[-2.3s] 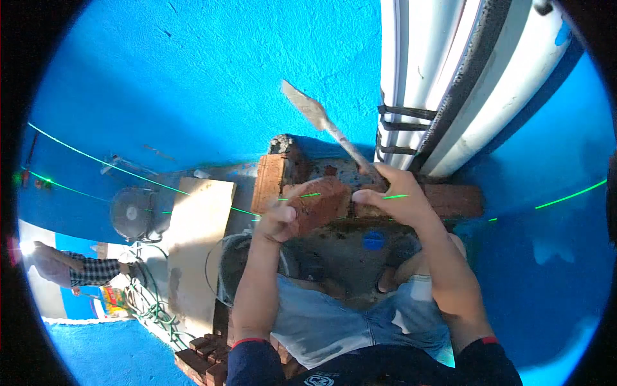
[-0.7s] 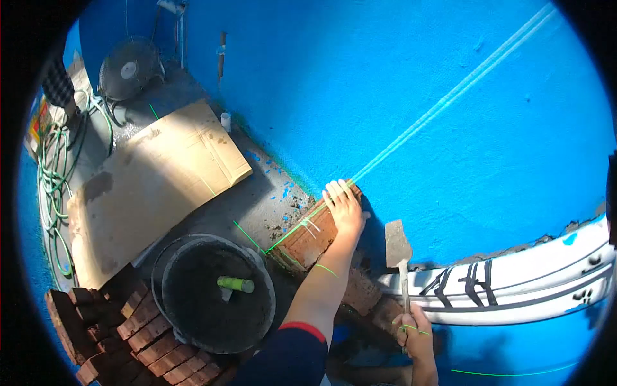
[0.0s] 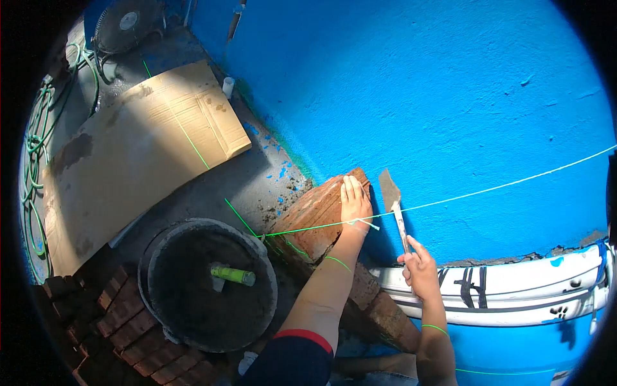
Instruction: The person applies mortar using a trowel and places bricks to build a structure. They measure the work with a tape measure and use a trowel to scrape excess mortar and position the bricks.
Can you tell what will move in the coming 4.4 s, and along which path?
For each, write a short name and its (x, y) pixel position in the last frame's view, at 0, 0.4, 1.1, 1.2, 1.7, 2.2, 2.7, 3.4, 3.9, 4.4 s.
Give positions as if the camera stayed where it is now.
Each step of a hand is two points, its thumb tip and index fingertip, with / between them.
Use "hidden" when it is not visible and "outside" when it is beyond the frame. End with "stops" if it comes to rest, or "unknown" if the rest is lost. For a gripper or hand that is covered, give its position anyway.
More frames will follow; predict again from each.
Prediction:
flat metal brick trowel: (397, 212) (388, 219) (386, 206) (393, 204) (391, 202) (392, 210) (389, 212) (380, 211) (384, 211) (392, 248)
left hand: (364, 197)/(356, 180) (363, 195)/(354, 180) (363, 194)/(354, 180) (364, 193)/(354, 181) (364, 193)/(354, 180) (363, 196)/(356, 181) (357, 208)/(352, 190) (358, 209)/(353, 189) (358, 208)/(352, 190) (348, 217)/(351, 187)
right hand: (407, 256)/(409, 239) (406, 260)/(402, 244) (402, 245)/(400, 230) (403, 245)/(402, 229) (403, 239)/(401, 228) (406, 247)/(403, 235) (402, 250)/(400, 238) (396, 248)/(394, 236) (396, 247)/(394, 238) (392, 281)/(389, 270)

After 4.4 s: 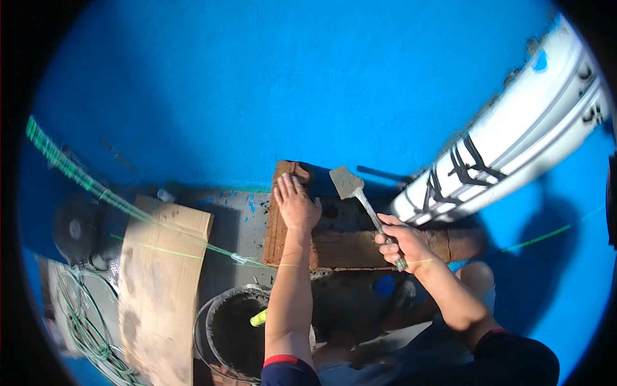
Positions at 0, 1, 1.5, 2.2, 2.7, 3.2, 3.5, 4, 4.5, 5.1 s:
flat metal brick trowel: (362, 197) (330, 204) (325, 203) (330, 218) (335, 195) (157, 298) (228, 223) (270, 211) (275, 200) (265, 193)
left hand: (315, 199)/(293, 176) (308, 204)/(289, 176) (308, 203)/(290, 175) (307, 198)/(290, 175) (382, 275)/(368, 271) (185, 333)/(190, 330) (229, 242)/(231, 245) (261, 225)/(263, 233) (266, 211)/(269, 216) (254, 210)/(261, 212)
right hand: (385, 227)/(378, 216) (344, 219)/(345, 220) (339, 227)/(335, 217) (364, 264)/(362, 240) (375, 325)/(375, 289) (464, 276)/(459, 269) (495, 261)/(495, 251) (495, 247)/(494, 245) (494, 246)/(492, 245) (490, 251)/(489, 251)

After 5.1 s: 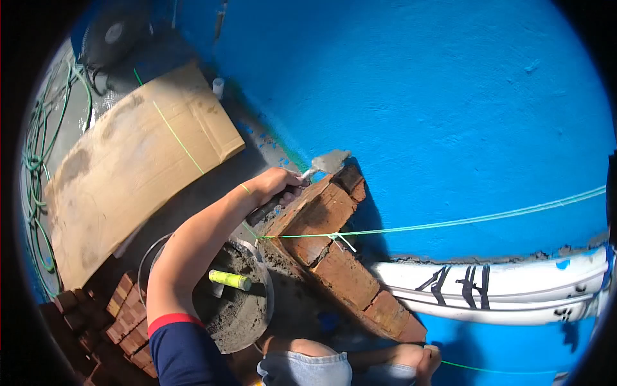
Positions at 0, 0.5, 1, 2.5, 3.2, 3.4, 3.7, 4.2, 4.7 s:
flat metal brick trowel: (309, 173) (313, 168) hidden (416, 338) stops
orange and black tape measure: hidden hidden hidden hidden hidden hidden outside (362, 384) (226, 339)
left hand: (302, 181)/(305, 188) (296, 190)/(307, 179) (471, 376)/(464, 356) (356, 338)/(347, 325) (354, 349)/(351, 338) (379, 375)/(381, 368) outside outside/(372, 373) (247, 305)/(217, 295)
right hand: (428, 350)/(426, 349) (424, 359)/(422, 358) (417, 383)/(418, 380) (382, 324)/(375, 320) unknown

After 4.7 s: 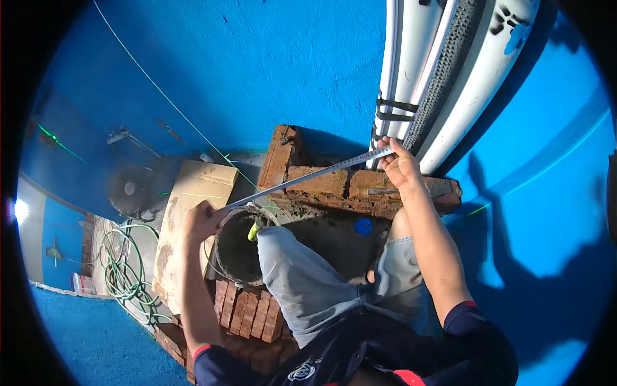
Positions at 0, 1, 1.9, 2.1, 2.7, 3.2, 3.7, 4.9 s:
orange and black tape measure: (208, 221) (234, 230) (237, 223) (238, 224) (234, 230) stops
left hand: (225, 213)/(214, 217) (236, 213)/(230, 222) (242, 211)/(239, 219) (243, 211)/(240, 216) (240, 216)/(238, 225) (241, 221)/(237, 228) (239, 225)/(236, 230) (239, 216)/(237, 222)
right hand: (392, 140)/(385, 140) (351, 133)/(341, 139) (354, 142)/(347, 147) (354, 141)/(347, 147) (355, 142)/(347, 148) (353, 145)/(346, 150) (352, 145)/(346, 150) (347, 143)/(337, 149)

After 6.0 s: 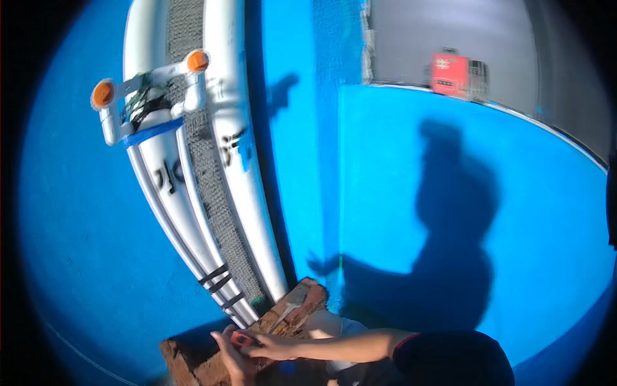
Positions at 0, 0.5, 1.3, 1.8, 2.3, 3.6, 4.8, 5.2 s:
orange and black tape measure: (242, 341) (546, 150) (533, 112) (532, 115) hidden hidden hidden hidden
left hand: (212, 334)/(230, 328) (281, 324)/(278, 312) (293, 339)/(286, 329) (298, 334)/(292, 324) (299, 335)/(292, 323) (264, 325)/(226, 309) (276, 329)/(226, 309) (278, 327)/(226, 309)
right hand: (244, 347)/(235, 336) (537, 159)/(548, 138) (526, 110)/(538, 101) (533, 97)/(541, 98) (522, 96)/(523, 94) (260, 323)/(256, 327) (252, 333)/(251, 331) (250, 336)/(250, 332)

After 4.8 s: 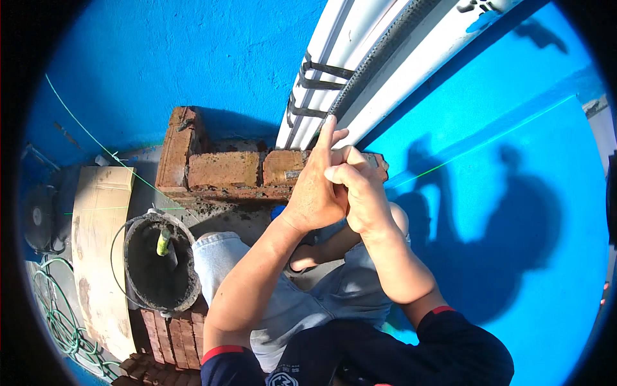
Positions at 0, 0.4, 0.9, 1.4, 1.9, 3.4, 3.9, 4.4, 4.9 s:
flat metal brick trowel: (292, 175) (292, 175) (292, 175) (292, 175) (337, 166) (149, 339) (156, 339) stops
green-handled trowel: (164, 243) (164, 243) (164, 243) (164, 243) (164, 243) (164, 243) (173, 250) (175, 273) (168, 227)
left hand: (353, 186)/(330, 117) (358, 187)/(330, 118) (341, 191)/(338, 145) (351, 227)/(343, 188) (327, 259)/(319, 248) (162, 341)/(165, 344) (175, 329)/(164, 346) stops
right hand: (331, 170)/(331, 167) (326, 172)/(329, 166) (335, 147)/(331, 156) (351, 160)/(343, 166) (298, 167)/(296, 169) (172, 261)/(172, 246) (177, 245)/(179, 239) (170, 272)/(180, 269) (177, 220)/(179, 215)

